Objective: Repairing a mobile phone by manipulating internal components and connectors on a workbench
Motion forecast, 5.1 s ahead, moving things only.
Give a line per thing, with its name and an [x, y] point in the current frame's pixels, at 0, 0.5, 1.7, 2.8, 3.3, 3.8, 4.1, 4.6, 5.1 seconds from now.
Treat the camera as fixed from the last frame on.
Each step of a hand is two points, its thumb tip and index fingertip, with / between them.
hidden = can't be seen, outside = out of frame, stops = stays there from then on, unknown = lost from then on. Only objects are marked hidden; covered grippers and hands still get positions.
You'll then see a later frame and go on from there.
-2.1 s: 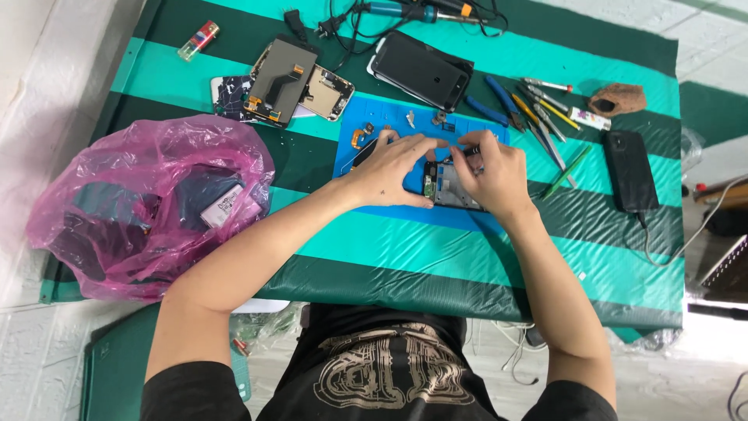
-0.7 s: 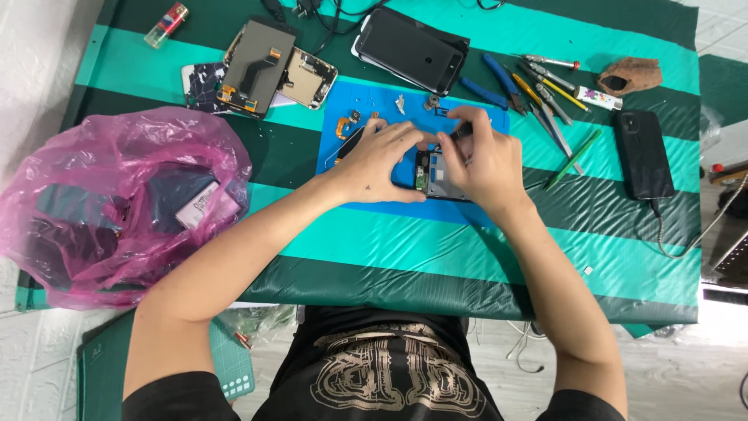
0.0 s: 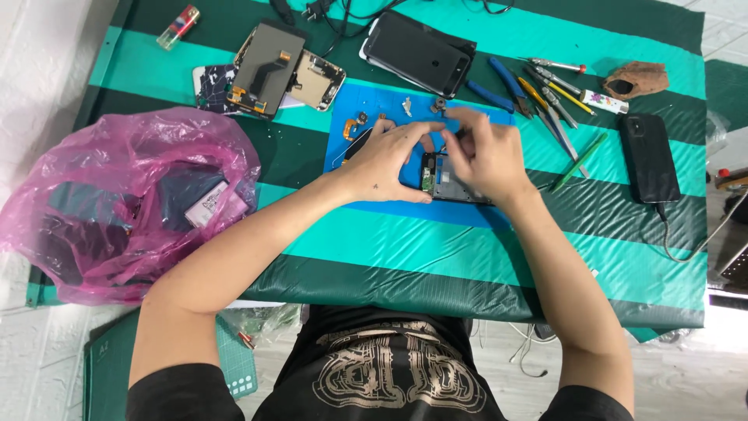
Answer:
black precision screwdriver: [460, 138] [464, 138] [462, 129] [459, 132] [464, 128] [475, 126] [481, 124] [493, 122] [489, 123]
left hand: [430, 203]/[443, 125] [430, 203]/[443, 125] [432, 203]/[441, 137] [433, 203]/[442, 145] [432, 202]/[438, 147] [434, 204]/[444, 144] [436, 168]/[433, 159] [426, 142]/[421, 143] [368, 94]/[362, 96]
right hand: [444, 133]/[448, 114] [450, 136]/[456, 120] [448, 134]/[460, 100] [446, 148]/[460, 99] [447, 131]/[464, 97] [462, 120]/[481, 94] [472, 113]/[490, 93] [489, 113]/[516, 84] [489, 114]/[512, 88]

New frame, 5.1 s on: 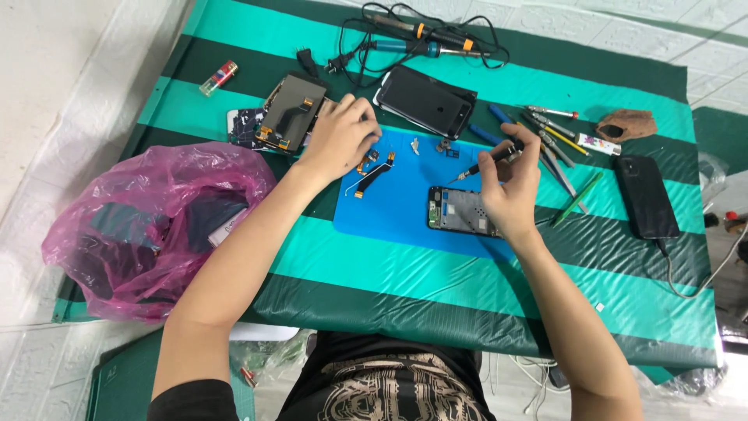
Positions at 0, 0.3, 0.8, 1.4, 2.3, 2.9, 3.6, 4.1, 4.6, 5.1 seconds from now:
black precision screwdriver: [489, 160] [488, 161] [492, 161] [502, 170] [501, 169] [505, 168] [498, 172] stops
small green circuit board: [434, 214] [434, 214] [434, 214] [433, 212] [434, 191] [422, 171] hidden hidden hidden hidden
left hand: [379, 135]/[374, 137] [376, 133]/[373, 139] [374, 127]/[377, 131] [442, 234]/[448, 184] [438, 185]/[438, 192] [418, 171]/[415, 174] [439, 204]/[440, 194] [439, 202]/[440, 188] [437, 198]/[453, 186] [438, 201]/[458, 186]
right hand: [488, 153]/[507, 130] [485, 154]/[504, 130] [489, 155]/[508, 128] [496, 178]/[486, 150] [497, 179]/[486, 149] [498, 178]/[490, 145] [495, 183]/[483, 148] stops

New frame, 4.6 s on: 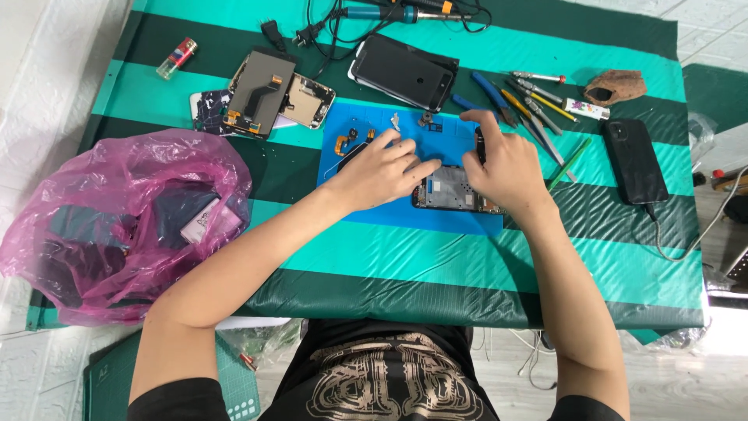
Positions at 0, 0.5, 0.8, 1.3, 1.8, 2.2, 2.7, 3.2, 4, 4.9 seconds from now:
black precision screwdriver: [480, 145] [480, 145] [479, 145] [477, 146] [466, 147] [480, 139] [470, 139] [469, 140] stops
left hand: [421, 177]/[438, 162] [423, 180]/[443, 163] [419, 177]/[448, 162] [426, 183]/[440, 145] [412, 187]/[429, 149] [421, 180]/[435, 156] [423, 178]/[433, 159] [423, 178]/[428, 157] [425, 178]/[429, 159] [424, 176]/[435, 159]
right hand: [478, 159]/[465, 121] [478, 158]/[464, 120] [478, 158]/[465, 119] [477, 159]/[464, 118] [459, 161]/[454, 120] [473, 152]/[473, 100] [471, 126]/[485, 103] [485, 119]/[460, 137] stops

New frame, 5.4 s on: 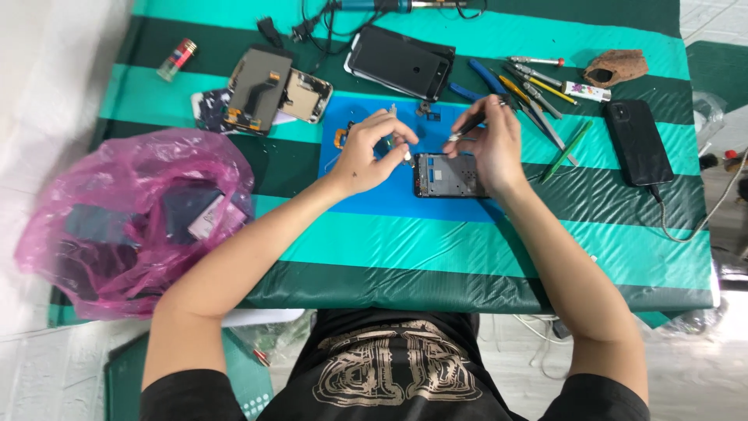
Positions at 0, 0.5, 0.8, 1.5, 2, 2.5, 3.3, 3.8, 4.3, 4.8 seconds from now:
black precision screwdriver: [472, 122] [611, 70] [559, 103] [507, 144] [504, 151] [505, 164] [475, 172] [463, 170] [481, 137] [479, 145]
opened phone chassis: [455, 175] [455, 175] [455, 175] [457, 187] [448, 191] [447, 192] [427, 187] [411, 183] [411, 182] [402, 181]
tiny metal phone component: [408, 157] [406, 139] hidden hidden hidden hidden hidden hidden hidden hidden
left hand: [409, 143]/[418, 146] [392, 140]/[394, 157] [419, 160]/[405, 144] [425, 214]/[437, 165] [421, 221]/[431, 158] [403, 162]/[403, 150] [382, 146]/[378, 138] [403, 152]/[395, 148] [422, 204]/[422, 169] [409, 203]/[428, 160]
right hand: [494, 97]/[471, 112] [628, 62]/[578, 87] [541, 102]/[547, 115] [501, 152]/[498, 150] [493, 155]/[491, 172] [487, 182]/[488, 163] [469, 208]/[461, 163] [452, 211]/[448, 164] [460, 150]/[462, 134] [474, 141]/[484, 116]

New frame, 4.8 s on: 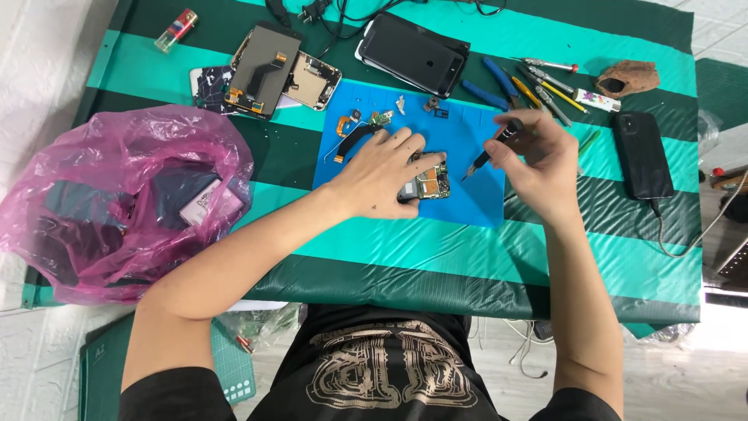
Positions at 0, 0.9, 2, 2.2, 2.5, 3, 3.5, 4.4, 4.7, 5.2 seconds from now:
black precision screwdriver: [491, 149] [483, 137] [478, 137] [479, 137] [479, 137] [477, 137] [475, 139] [476, 151] stops
opened phone chassis: [407, 179] [411, 165] stops
left hand: [414, 202]/[437, 160] [422, 186]/[435, 148] [427, 184]/[433, 148] stops
right hand: [486, 144]/[499, 119] [485, 123]/[494, 102] [492, 122]/[500, 116] [490, 122]/[499, 117] [490, 121]/[498, 117] [490, 122]/[495, 116] [500, 112]/[484, 124] [496, 114]/[482, 135] [492, 119]/[480, 137] [491, 118]/[478, 139]

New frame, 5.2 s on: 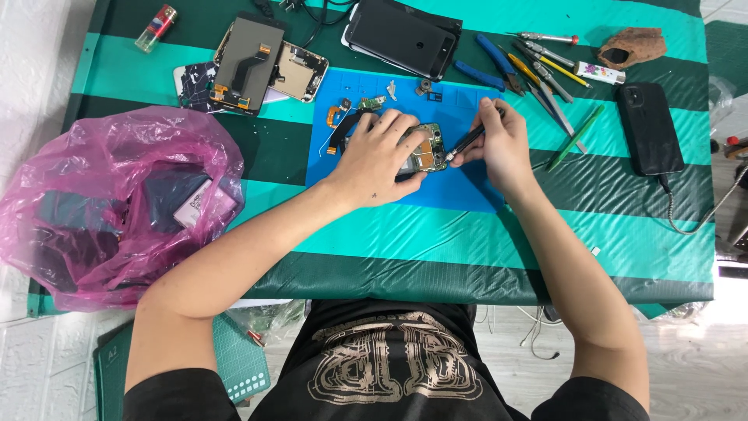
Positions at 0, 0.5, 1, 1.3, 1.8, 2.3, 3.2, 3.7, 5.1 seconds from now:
black precision screwdriver: [470, 138] [473, 138] [472, 140] [473, 139] [472, 137] [475, 139] [489, 114] stops
left hand: [422, 171]/[425, 139] [423, 171]/[423, 140] [425, 170]/[425, 140] [425, 172]/[425, 141] [425, 171]/[426, 140] [428, 168]/[427, 141] [431, 175]/[429, 128] [435, 148]/[427, 141] [435, 146]/[428, 152]
right hand: [486, 100]/[474, 122] [495, 103]/[480, 123] [492, 99]/[478, 122] [493, 99]/[479, 122] [492, 101]/[479, 121] [491, 99]/[479, 123] [521, 83]/[504, 102] stops

